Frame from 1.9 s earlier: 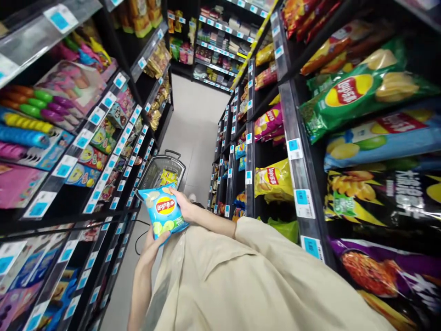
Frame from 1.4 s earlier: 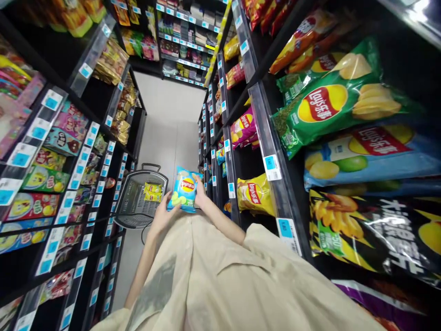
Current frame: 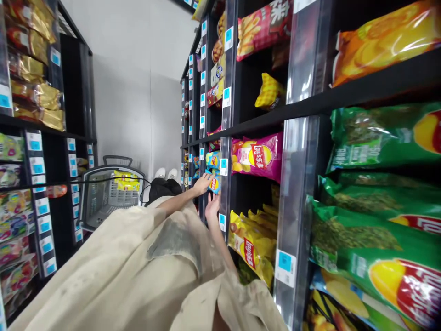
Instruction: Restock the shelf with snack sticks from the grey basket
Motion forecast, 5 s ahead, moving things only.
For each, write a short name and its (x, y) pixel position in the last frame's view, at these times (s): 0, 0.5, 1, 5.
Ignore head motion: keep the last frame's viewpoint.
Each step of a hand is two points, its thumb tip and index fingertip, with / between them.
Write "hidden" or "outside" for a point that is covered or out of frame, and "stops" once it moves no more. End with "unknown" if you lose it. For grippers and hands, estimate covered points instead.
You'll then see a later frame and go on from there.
left hand: (205, 186)/(214, 174) (208, 182)/(217, 174) (204, 184)/(214, 174) (138, 220)/(136, 212)
right hand: (220, 191)/(217, 188) (217, 188)/(217, 187) (208, 188)/(206, 188) unknown

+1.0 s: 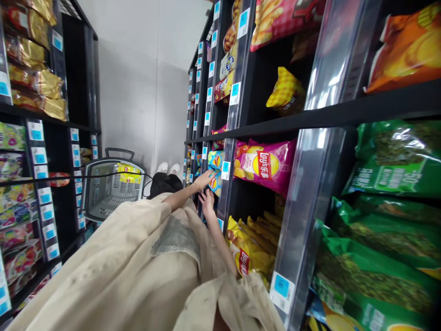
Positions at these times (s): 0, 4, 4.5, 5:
small yellow Lay's chip bag: hidden (135, 203) (106, 256) (102, 319)
left hand: (204, 184)/(216, 174) (135, 216)/(133, 208) (85, 282)/(84, 276) outside

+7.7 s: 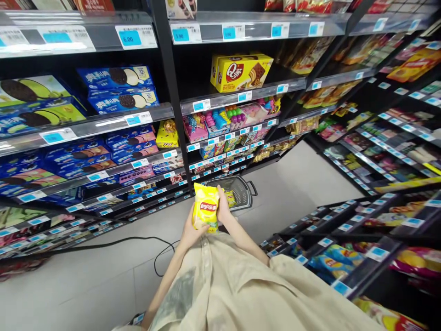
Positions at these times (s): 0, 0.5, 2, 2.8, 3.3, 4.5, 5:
small yellow Lay's chip bag: (206, 208) (198, 198) (199, 194) (200, 194) (201, 199) (215, 219) (198, 213)
left hand: (208, 224)/(194, 204) (204, 213)/(189, 197) (207, 214)/(190, 196) (208, 215)/(190, 197) (209, 220)/(195, 200) (215, 240)/(212, 212) unknown
right hand: (217, 186)/(208, 189) (210, 199)/(206, 189) (209, 191)/(207, 190) (211, 194)/(208, 190) (204, 202)/(209, 194) (222, 188)/(224, 183) (206, 200)/(203, 204)

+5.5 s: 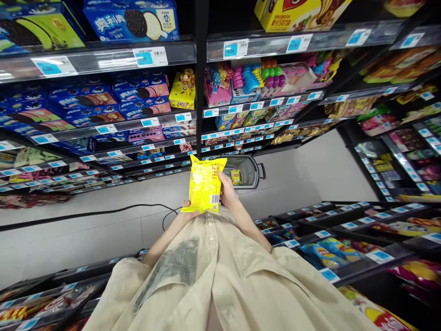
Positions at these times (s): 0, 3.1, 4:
small yellow Lay's chip bag: (205, 186) (204, 178) (227, 175)
right hand: (217, 172)/(212, 176) (215, 169)/(217, 164) (238, 170)/(221, 171)

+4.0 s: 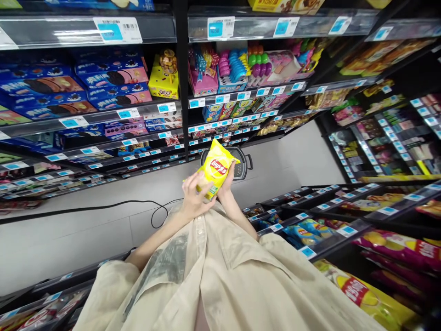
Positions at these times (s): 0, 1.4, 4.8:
small yellow Lay's chip bag: (216, 169) (220, 171) (224, 175)
left hand: (213, 197)/(212, 183) (214, 197)/(205, 170) (209, 193)/(216, 186)
right hand: (227, 164)/(210, 165) (237, 163)/(218, 160) (226, 163)/(214, 166)

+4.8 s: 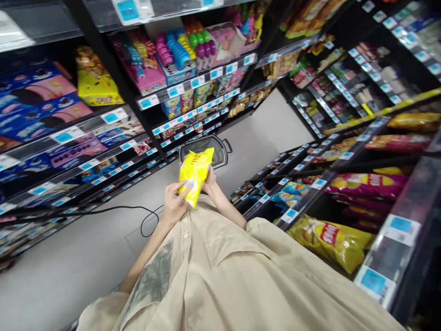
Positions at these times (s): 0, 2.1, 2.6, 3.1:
small yellow Lay's chip bag: (194, 175) hidden hidden (285, 208)
left hand: (187, 195)/(191, 187) (243, 174)/(239, 175) (241, 169)/(238, 171) (241, 167)/(238, 170)

